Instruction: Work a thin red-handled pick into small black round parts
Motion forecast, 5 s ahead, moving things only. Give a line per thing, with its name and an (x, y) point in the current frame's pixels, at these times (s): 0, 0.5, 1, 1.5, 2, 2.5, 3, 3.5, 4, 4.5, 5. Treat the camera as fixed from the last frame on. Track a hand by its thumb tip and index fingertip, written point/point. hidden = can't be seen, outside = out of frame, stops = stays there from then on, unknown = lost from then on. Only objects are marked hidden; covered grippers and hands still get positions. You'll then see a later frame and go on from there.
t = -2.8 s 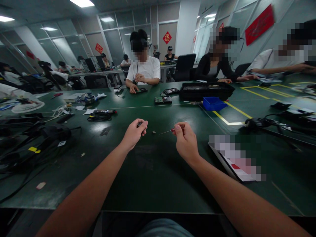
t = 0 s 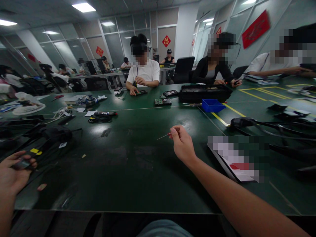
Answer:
black cylindrical housing with silver rim: (22, 165) (26, 163) (29, 162) (34, 160) (77, 142) (133, 127) (156, 136) stops
right hand: (172, 129)/(169, 131) (172, 129)/(170, 132) (172, 129)/(170, 132) (172, 129)/(170, 132) (173, 129)/(170, 132) (173, 128)/(170, 131) (172, 129)/(170, 132) (177, 127)/(174, 127) (176, 127)/(173, 128) (169, 129)/(175, 137) (170, 130)/(168, 134)

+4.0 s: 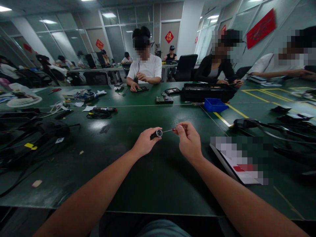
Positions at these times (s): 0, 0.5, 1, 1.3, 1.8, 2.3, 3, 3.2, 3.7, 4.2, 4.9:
small round metal insert: (159, 133) (158, 133) (159, 135) (159, 133) (160, 134) (161, 136) (161, 136) (160, 135) (161, 136) (165, 138) hidden
left hand: (160, 138)/(162, 129) (159, 137)/(161, 129) (160, 138)/(162, 130) (159, 138)/(162, 129) (159, 138)/(164, 130) (160, 139)/(163, 131) (160, 139)/(163, 130) (159, 139)/(162, 130) (160, 139)/(162, 131) (157, 133)/(157, 125) (166, 138)/(166, 137)
right hand: (179, 126)/(176, 127) (172, 127)/(178, 136) (173, 128)/(171, 132) (176, 129)/(174, 125) (182, 123)/(180, 127) (178, 125)/(175, 128) (177, 125)/(175, 128) (180, 124)/(178, 127) (180, 125)/(177, 128) (182, 123)/(179, 126) (185, 124)/(182, 125)

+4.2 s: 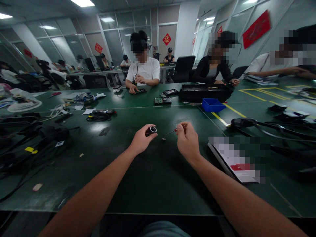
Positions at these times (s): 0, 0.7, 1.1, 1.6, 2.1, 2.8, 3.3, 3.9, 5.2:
thin red-handled pick: (175, 130) (176, 128) (175, 129) (174, 130) (173, 131) (172, 132) (171, 132) (171, 132) (168, 136)
black cylindrical housing with silver rim: (152, 130) (161, 137) (146, 134) hidden hidden (26, 157) (32, 155) (75, 138) (153, 137)
small round metal insert: (163, 139) hidden hidden hidden hidden hidden hidden hidden (155, 136)
left hand: (156, 134)/(155, 126) (164, 139)/(165, 138) (151, 128)/(154, 129) unknown
right hand: (179, 124)/(177, 127) (182, 125)/(179, 126) (181, 125)/(178, 126) (179, 126)/(176, 127) (177, 127)/(175, 128) (177, 127)/(174, 129) (176, 127)/(173, 129) (176, 127)/(173, 129) (171, 128)/(170, 132)

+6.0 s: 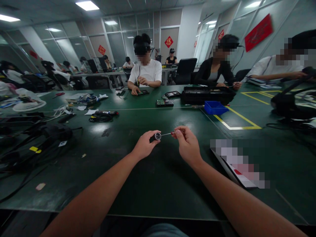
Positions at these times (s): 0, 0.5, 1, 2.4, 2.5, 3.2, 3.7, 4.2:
black cylindrical housing with silver rim: (156, 137) (157, 138) (156, 138) (157, 139) (157, 140) (150, 130) (150, 131) (156, 141)
small round metal insert: (158, 136) (158, 138) (158, 137) (160, 139) (160, 140) (163, 142) (163, 142) hidden
left hand: (159, 141)/(161, 133) (159, 142)/(162, 134) (159, 141)/(161, 133) (159, 143)/(163, 134) (160, 143)/(163, 135) (156, 133)/(155, 127) (157, 132)/(156, 133) (159, 144)/(160, 143)
right hand: (177, 130)/(174, 130) (171, 132)/(177, 140) (174, 132)/(170, 134) (177, 129)/(174, 132) (177, 129)/(175, 132) (179, 129)/(176, 131) stops

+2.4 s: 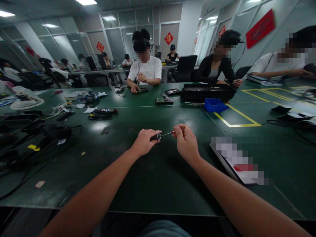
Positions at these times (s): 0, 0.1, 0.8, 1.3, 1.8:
black cylindrical housing with silver rim: (157, 137) (157, 138) (149, 128) (150, 129) (155, 139)
left hand: (159, 140)/(162, 132) (159, 141)/(162, 132) (155, 131)/(154, 124) (157, 130)/(156, 130) (159, 142)/(159, 141)

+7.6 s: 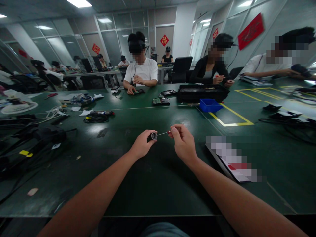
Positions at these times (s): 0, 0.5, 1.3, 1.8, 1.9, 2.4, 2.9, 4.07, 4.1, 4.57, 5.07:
black cylindrical housing with silver rim: (153, 136) (152, 136) (153, 136) (153, 137) (152, 136) (154, 135) (154, 137) (150, 131) (148, 130) (143, 126) (149, 133)
left hand: (156, 140)/(158, 133) (156, 139)/(158, 132) (156, 140)/(158, 132) (156, 140)/(158, 133) (156, 140)/(158, 132) (156, 138)/(159, 131) (157, 141)/(160, 133) (155, 135)/(154, 127) (153, 133)/(153, 125) (150, 128)/(148, 128) (153, 136)/(151, 136)

